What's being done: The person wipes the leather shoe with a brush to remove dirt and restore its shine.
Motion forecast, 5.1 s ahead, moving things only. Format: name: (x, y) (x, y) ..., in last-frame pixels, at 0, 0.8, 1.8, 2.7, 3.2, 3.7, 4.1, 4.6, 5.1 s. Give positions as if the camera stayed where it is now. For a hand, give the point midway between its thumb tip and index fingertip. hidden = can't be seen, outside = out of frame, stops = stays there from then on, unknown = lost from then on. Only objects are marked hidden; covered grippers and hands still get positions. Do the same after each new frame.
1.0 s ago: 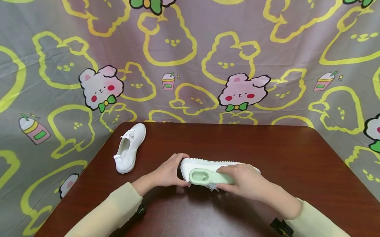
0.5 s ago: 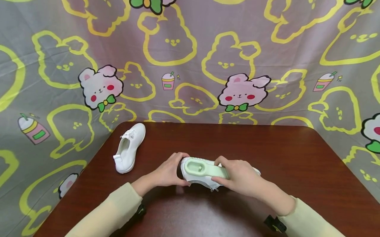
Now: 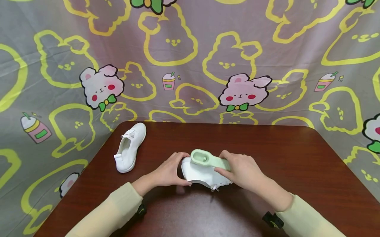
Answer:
white leather shoe: (211, 176) (209, 178) (216, 168) (214, 168) (215, 164) (213, 157) (211, 157) (211, 157) (208, 152)
light green shoe brush: (211, 161) (202, 163) (242, 157) (241, 156) (241, 158) (241, 159) (239, 159) (238, 160) (237, 162)
left hand: (190, 171) (192, 169) (190, 167) (190, 166) (190, 162) (191, 155) (191, 158) (191, 160) (192, 162)
right hand: (217, 168) (210, 168) (247, 166) (249, 164) (248, 166) (249, 168) (247, 168) stops

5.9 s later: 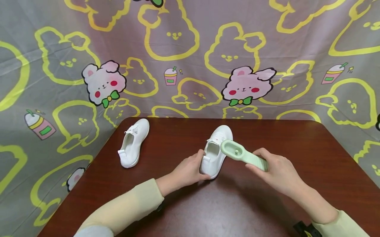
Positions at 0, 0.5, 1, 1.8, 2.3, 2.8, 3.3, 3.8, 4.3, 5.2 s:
white leather shoe: (215, 150) (224, 139) (227, 135) stops
white leather shoe: (134, 143) (134, 143) (134, 143) (134, 143) (134, 143) (134, 141) (134, 141) (141, 142) (156, 144) (184, 151)
light green shoe brush: (243, 155) (249, 154) (254, 154) (243, 158) (239, 159) (229, 161) (223, 160) (217, 159) (215, 155) (220, 156)
left hand: (208, 167) (222, 156) (224, 149) (165, 144) (127, 142) (127, 152) (126, 155) (132, 155) (146, 156) (167, 161)
right hand: (251, 163) (256, 162) (260, 162) (249, 165) (245, 166) (236, 168) (230, 166) (224, 165) (221, 162) (226, 162)

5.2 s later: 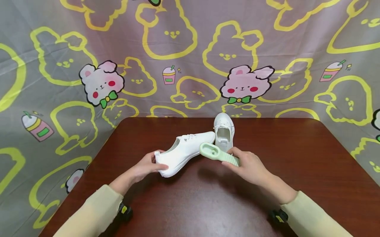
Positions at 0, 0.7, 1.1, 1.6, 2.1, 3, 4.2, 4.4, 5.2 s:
white leather shoe: (183, 151) (183, 165) (192, 163) (190, 157) (191, 156) (194, 158) (198, 154) stops
light green shoe brush: (219, 155) (221, 152) (222, 152) (211, 164) (216, 156) (210, 168) (176, 168) (178, 156) (180, 169)
left hand: (166, 161) (159, 170) (171, 164) (170, 157) (167, 153) (170, 162) stops
right hand: (225, 161) (228, 159) (228, 159) (219, 168) (223, 163) (219, 171) (186, 169) (185, 163) (189, 170)

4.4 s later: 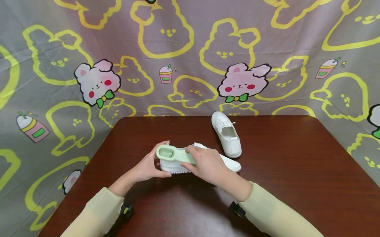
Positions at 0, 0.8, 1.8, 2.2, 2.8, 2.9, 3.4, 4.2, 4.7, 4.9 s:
white leather shoe: (197, 153) (195, 155) (195, 163) (195, 161) stops
light green shoe brush: (176, 155) (178, 168) (203, 153) (212, 150) (221, 150) (219, 155) (229, 152) (234, 162) (237, 160) (239, 161)
right hand: (183, 161) (188, 169) (210, 161) (218, 158) (227, 159) (226, 162) (234, 160) (241, 166) (243, 166) (245, 167)

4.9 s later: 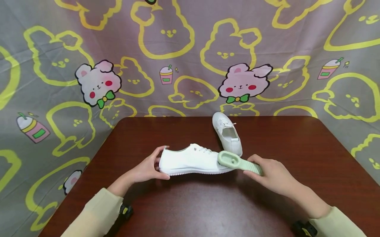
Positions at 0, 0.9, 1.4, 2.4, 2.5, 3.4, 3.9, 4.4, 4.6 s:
white leather shoe: (196, 161) (196, 161) (197, 165) (197, 175) stops
light green shoe brush: (239, 163) (252, 157) (255, 158) (233, 173) (235, 170) (237, 174) (243, 176) (250, 175) (251, 181)
left hand: (169, 161) (169, 162) (169, 165) (169, 174) (169, 173) (169, 171) stops
right hand: (246, 169) (257, 166) (260, 165) (241, 177) (241, 176) (243, 178) (250, 183) (257, 182) (257, 186)

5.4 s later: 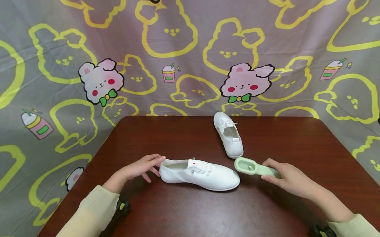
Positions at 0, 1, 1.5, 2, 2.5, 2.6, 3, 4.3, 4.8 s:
white leather shoe: (199, 174) (199, 174) (199, 174) (200, 174) (201, 174) (201, 172) (198, 165) stops
light green shoe brush: (256, 169) (238, 165) (247, 169) (245, 162) (246, 160) (247, 159) (247, 158) (242, 168) (239, 158)
right hand: (261, 176) (242, 171) (252, 175) (250, 169) (251, 167) (251, 166) (251, 165) (248, 172) (242, 164)

